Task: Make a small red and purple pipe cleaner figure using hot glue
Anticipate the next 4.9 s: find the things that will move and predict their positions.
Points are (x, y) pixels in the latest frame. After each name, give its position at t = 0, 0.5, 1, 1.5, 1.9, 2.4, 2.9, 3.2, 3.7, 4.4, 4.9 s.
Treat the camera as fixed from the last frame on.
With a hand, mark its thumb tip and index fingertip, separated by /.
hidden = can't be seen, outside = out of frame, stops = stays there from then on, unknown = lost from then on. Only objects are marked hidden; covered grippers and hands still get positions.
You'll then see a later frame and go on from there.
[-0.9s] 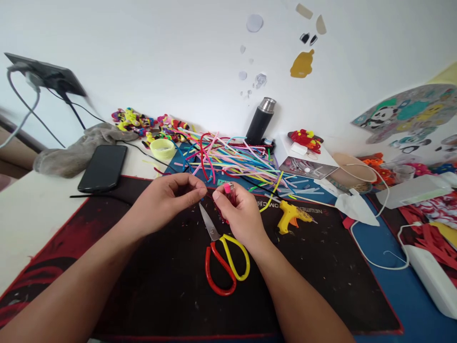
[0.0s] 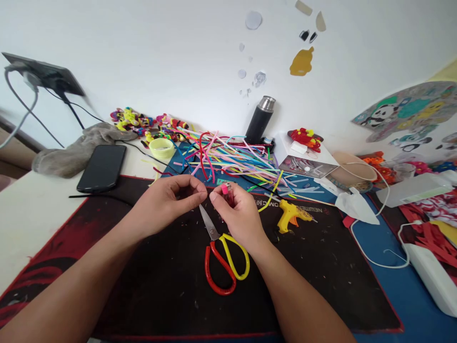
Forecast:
left hand: (209, 193)/(204, 199) (211, 194)/(205, 199) (210, 195)/(203, 202) (207, 191)/(200, 197) (205, 191)/(200, 197) (207, 193)/(202, 199) (204, 189)/(202, 191) (206, 193)/(206, 197) (193, 198)/(192, 202) (185, 199)/(184, 202) (180, 193)/(182, 196)

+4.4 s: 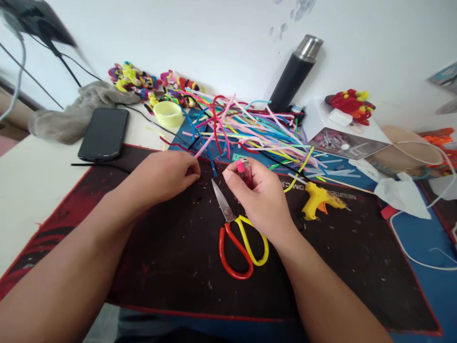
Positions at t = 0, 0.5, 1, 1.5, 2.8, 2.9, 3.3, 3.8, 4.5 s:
scissors with red and yellow handles: (233, 227) (233, 227) (233, 227) (233, 227) (233, 227) (233, 227) (233, 227) (235, 225) (241, 238)
pink lighter: (243, 174) (248, 172) (246, 173) (243, 174) (226, 212) (215, 217) (189, 215) (198, 219) (198, 219)
left hand: (196, 174)/(195, 178) (191, 168)/(192, 171) (197, 198)/(194, 200) (205, 184)/(202, 187) (214, 164)/(214, 157) (212, 163)/(213, 156) (211, 164)/(214, 156) (212, 164)/(214, 156) (212, 161)/(212, 152)
right hand: (225, 171)/(228, 180) (228, 168)/(231, 178) (227, 168)/(230, 178) (225, 170)/(227, 179) (213, 218)/(219, 221) (203, 224)/(204, 220) (176, 223)/(183, 207) (237, 250)/(236, 228) (231, 261)/(242, 242)

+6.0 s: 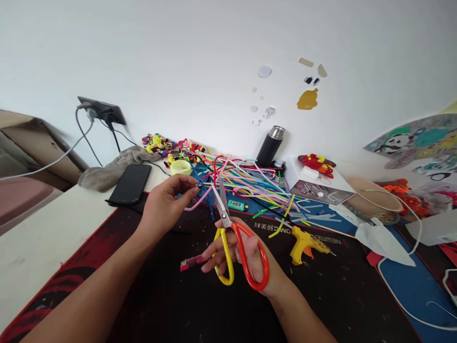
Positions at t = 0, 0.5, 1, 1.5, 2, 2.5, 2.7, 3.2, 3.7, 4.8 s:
scissors with red and yellow handles: (230, 231) (230, 234) (225, 237) (225, 237) (225, 237) (226, 237) (229, 236) (237, 229) (239, 227) (231, 218)
pink lighter: (195, 261) (195, 261) (195, 261) (195, 261) (195, 261) (195, 261) (195, 261) (201, 260) (205, 226) (195, 181)
short dark pipe cleaner piece: (201, 185) (203, 187) (204, 190) (204, 190) (204, 190) (205, 191) (210, 192) hidden hidden hidden
left hand: (200, 189)/(196, 186) (199, 192)/(200, 188) (201, 193)/(203, 190) (201, 194)/(203, 190) (203, 194)/(203, 190) (203, 195)/(204, 186) (202, 193)/(200, 179) (203, 257)/(199, 258) (219, 217)/(215, 218) (197, 187)/(198, 179)
right hand: (253, 237)/(215, 228) (219, 233)/(217, 233) (210, 236)/(213, 236) (209, 236)/(213, 237) (208, 239)/(212, 237) (207, 243)/(210, 238) (210, 238)/(214, 236) (221, 226)/(222, 226) (221, 227)/(224, 225) (215, 217)/(219, 216)

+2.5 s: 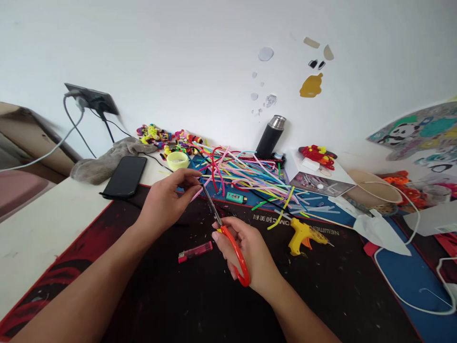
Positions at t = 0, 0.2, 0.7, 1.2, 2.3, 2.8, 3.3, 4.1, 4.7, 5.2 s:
scissors with red and yellow handles: (224, 230) (227, 228) (235, 222) (237, 220) (230, 210) (233, 208) (222, 218) (218, 222) stops
pink lighter: (195, 252) (195, 252) (199, 252) (202, 218) (191, 173) (189, 174) (181, 180) (184, 180) (185, 181) (187, 182)
short dark pipe cleaner piece: (202, 183) (207, 184) hidden hidden hidden hidden hidden (198, 173) (196, 174) (195, 174)
left hand: (200, 187)/(202, 178) (199, 185)/(196, 171) (201, 249)/(197, 250) (217, 209)/(212, 210) (194, 178)/(195, 171) (200, 175)/(201, 180) (184, 157)/(189, 189) (189, 166)/(185, 194) (192, 169)/(186, 194) (193, 172)/(188, 195)
right hand: (204, 236)/(208, 230) (207, 231)/(212, 228) (218, 219)/(220, 218) (218, 220)/(222, 218) (212, 209)/(216, 208) (216, 207)/(221, 206) (206, 217)/(209, 213) (200, 222)/(202, 218) (200, 223)/(201, 220) (200, 224)/(199, 221)

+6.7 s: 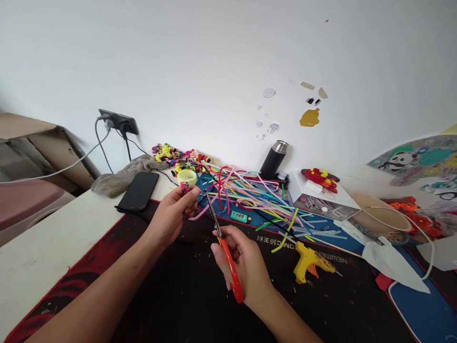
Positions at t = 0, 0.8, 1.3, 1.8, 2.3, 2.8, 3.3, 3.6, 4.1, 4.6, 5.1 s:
right hand: (205, 244)/(208, 238) (204, 245)/(206, 239) (200, 248)/(207, 239) (203, 243)/(206, 237) (201, 247)/(206, 239) (205, 248)/(207, 237) (209, 242)/(208, 237) (216, 240)/(209, 234) (214, 241)/(206, 236) (212, 247)/(204, 239) (211, 258)/(202, 239)

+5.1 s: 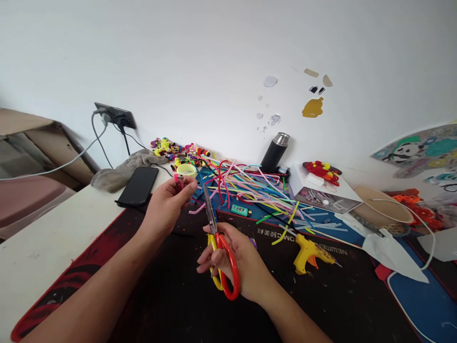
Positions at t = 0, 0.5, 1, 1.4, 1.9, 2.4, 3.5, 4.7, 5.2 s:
scissors with red and yellow handles: (216, 238) (215, 241) (214, 242) (215, 239) (208, 255) (199, 290) stops
pink lighter: (179, 182) (178, 183) (177, 183) (177, 182) (171, 179) (178, 182) (218, 205) (231, 233) (231, 233)
short dark pipe cleaner piece: (200, 183) (200, 184) (199, 184) (199, 183) (192, 180) (198, 184) hidden (215, 197) (218, 203)
left hand: (202, 184)/(195, 186) (203, 184)/(196, 186) (201, 183)/(195, 186) (202, 183)/(195, 186) (194, 176)/(188, 182) (202, 184)/(197, 188) (224, 215)/(217, 218) (217, 196)/(209, 206) (223, 200)/(213, 208)
right hand: (211, 250)/(202, 232) (208, 262)/(199, 231) (207, 270)/(199, 231) (211, 255)/(198, 231) (190, 270)/(197, 247) (199, 318)/(204, 295) (210, 203)/(211, 204) (231, 207)/(222, 221) (231, 213)/(222, 227)

